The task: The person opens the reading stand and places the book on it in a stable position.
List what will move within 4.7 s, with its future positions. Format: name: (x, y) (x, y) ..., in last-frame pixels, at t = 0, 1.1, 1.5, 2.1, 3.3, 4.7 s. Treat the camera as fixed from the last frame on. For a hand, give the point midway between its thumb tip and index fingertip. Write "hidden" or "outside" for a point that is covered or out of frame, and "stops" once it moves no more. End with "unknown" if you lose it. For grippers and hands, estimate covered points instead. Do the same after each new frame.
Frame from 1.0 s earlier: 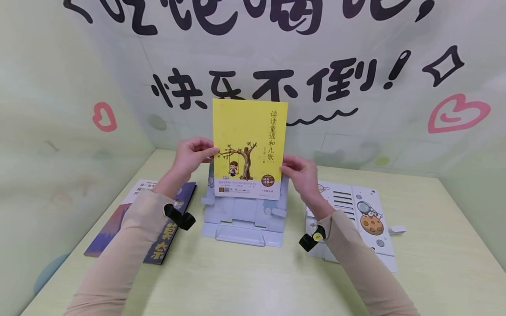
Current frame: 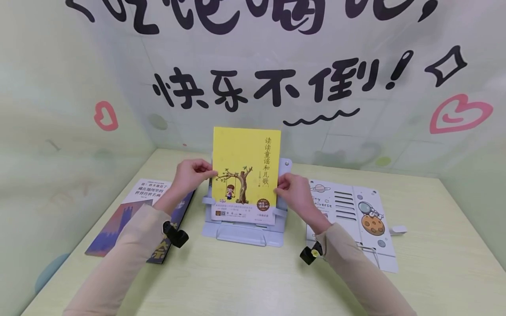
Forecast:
yellow children's book: (245, 177) (243, 193) stops
left hand: (208, 172) (206, 185) (210, 170) (251, 172) (319, 213) (319, 246)
right hand: (268, 188) (265, 199) (276, 188) (308, 186) (358, 216) (368, 252)

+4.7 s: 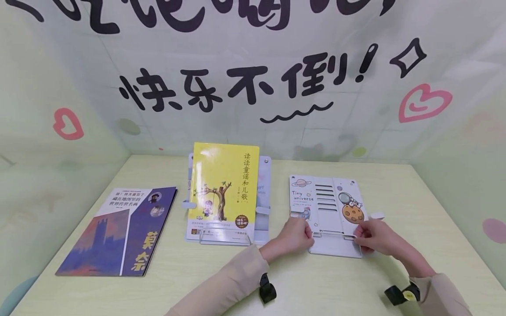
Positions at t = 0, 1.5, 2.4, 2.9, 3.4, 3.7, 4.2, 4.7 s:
left hand: (302, 240) (305, 248) (300, 209) (290, 203) (290, 202) (288, 199) (288, 193) (289, 188)
right hand: (348, 241) (356, 250) (354, 214) (355, 204) (355, 203) (353, 204) (356, 200) (364, 195)

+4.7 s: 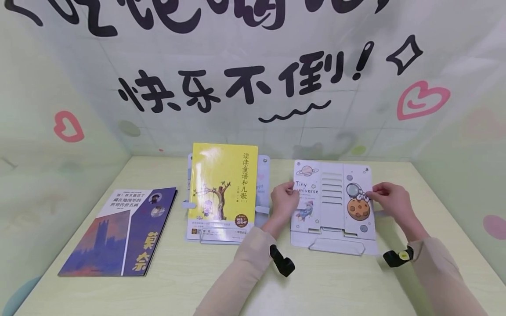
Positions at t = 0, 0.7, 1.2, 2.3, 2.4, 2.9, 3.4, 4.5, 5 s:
white space-themed reading stand: (332, 203) (339, 202) (343, 203) (354, 212) (354, 212) (351, 211) (344, 208) (340, 210) (338, 213)
left hand: (288, 187) (290, 186) (293, 187) (303, 183) (304, 180) (307, 170) (316, 162) (346, 188) (343, 194)
right hand: (363, 192) (375, 196) (381, 201) (397, 223) (397, 226) (388, 236) (361, 238) (339, 237) (356, 225)

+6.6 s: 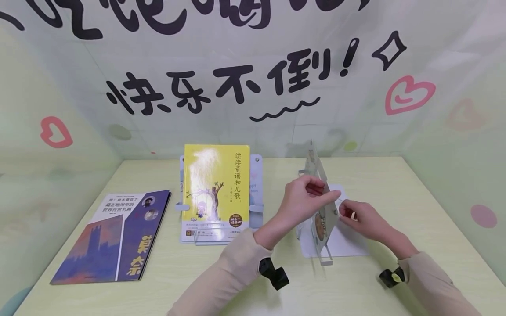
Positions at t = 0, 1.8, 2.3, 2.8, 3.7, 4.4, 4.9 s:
white space-themed reading stand: (320, 207) (340, 200) (341, 200) (344, 203) (348, 207) (342, 202) (338, 196)
left hand: (325, 190) (378, 204) (382, 204) (343, 173) (322, 173) (302, 170) (288, 177)

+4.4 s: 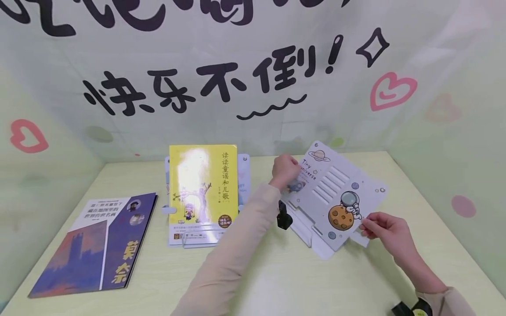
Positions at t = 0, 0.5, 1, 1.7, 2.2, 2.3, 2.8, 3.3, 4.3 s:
white space-themed reading stand: (330, 198) (325, 193) (319, 192) (314, 190) stops
left hand: (291, 168) (276, 175) (267, 182) (267, 185) (266, 186) (266, 186) (243, 193) (190, 202) (71, 240)
right hand: (355, 222) (359, 202) (353, 191) (346, 183) (347, 182) (349, 177) (323, 171) (250, 190) (134, 249)

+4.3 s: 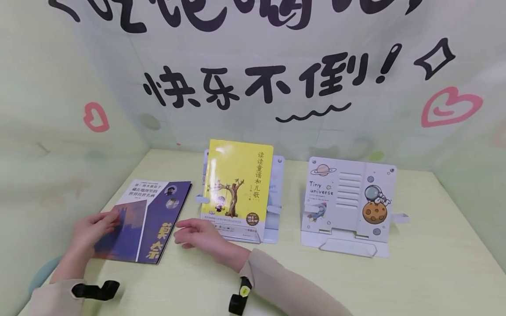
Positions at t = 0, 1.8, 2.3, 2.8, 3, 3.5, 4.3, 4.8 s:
purple Monet art book: (142, 219) (133, 223) (131, 201) (159, 177) (176, 169) (216, 142) (338, 133) (377, 148)
right hand: (170, 231) (158, 233) (167, 216) (198, 200) (216, 195) (258, 180) (363, 175) (397, 184)

